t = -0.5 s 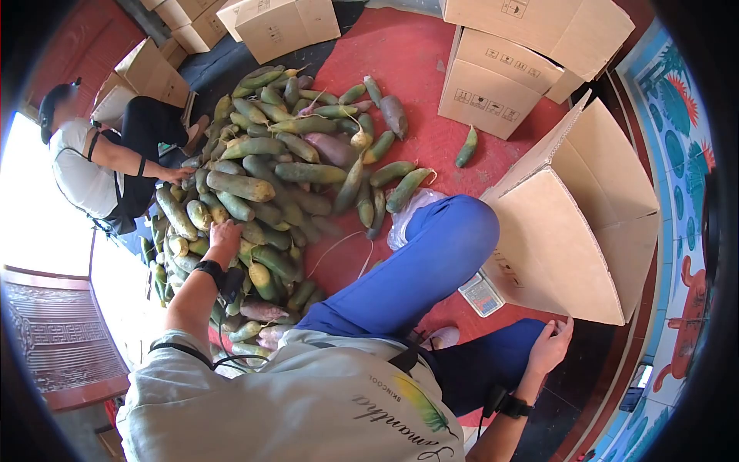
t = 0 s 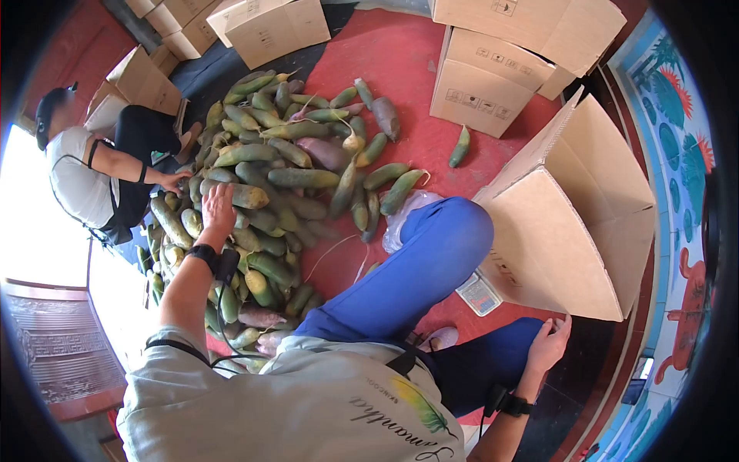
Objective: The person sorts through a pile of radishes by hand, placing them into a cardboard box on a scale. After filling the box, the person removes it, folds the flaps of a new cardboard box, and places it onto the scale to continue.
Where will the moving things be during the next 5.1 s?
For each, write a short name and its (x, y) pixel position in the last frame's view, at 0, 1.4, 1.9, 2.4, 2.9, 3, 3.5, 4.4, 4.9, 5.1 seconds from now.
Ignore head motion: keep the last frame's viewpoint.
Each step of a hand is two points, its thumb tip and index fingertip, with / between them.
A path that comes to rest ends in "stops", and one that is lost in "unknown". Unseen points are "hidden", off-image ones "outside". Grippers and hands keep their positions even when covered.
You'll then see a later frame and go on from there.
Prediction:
green radish with yellowish end: (236, 194) (501, 56) (583, 209) hidden hidden hidden hidden hidden hidden hidden
large dark green radish: (266, 194) (266, 194) (266, 194) (266, 194) (266, 194) (266, 194) (266, 194) (266, 194) (266, 194) (299, 194)
tapered green radish: (303, 178) (303, 178) (303, 178) (303, 178) (303, 178) (303, 178) (303, 178) (309, 180) (318, 185) (310, 199)
left hand: (228, 207)/(231, 185) (500, 83)/(464, 53) (598, 213)/(594, 170) (576, 208)/(585, 191) (302, 192)/(301, 185) (287, 212)/(284, 206) (265, 218)/(263, 206) (280, 187)/(283, 167) (302, 203)/(296, 182) (306, 195)/(303, 173)

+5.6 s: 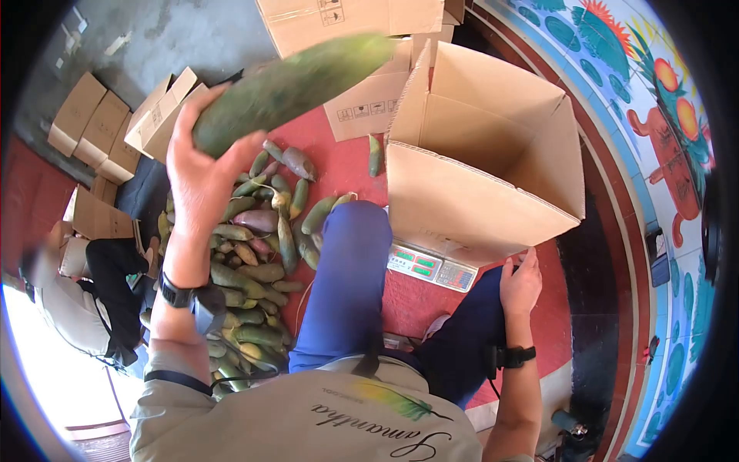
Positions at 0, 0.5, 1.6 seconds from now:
large dark green radish: (289, 90) (512, 154) hidden
left hand: (262, 136)/(235, 102) (493, 144)/(474, 110) (279, 264)/(278, 259)

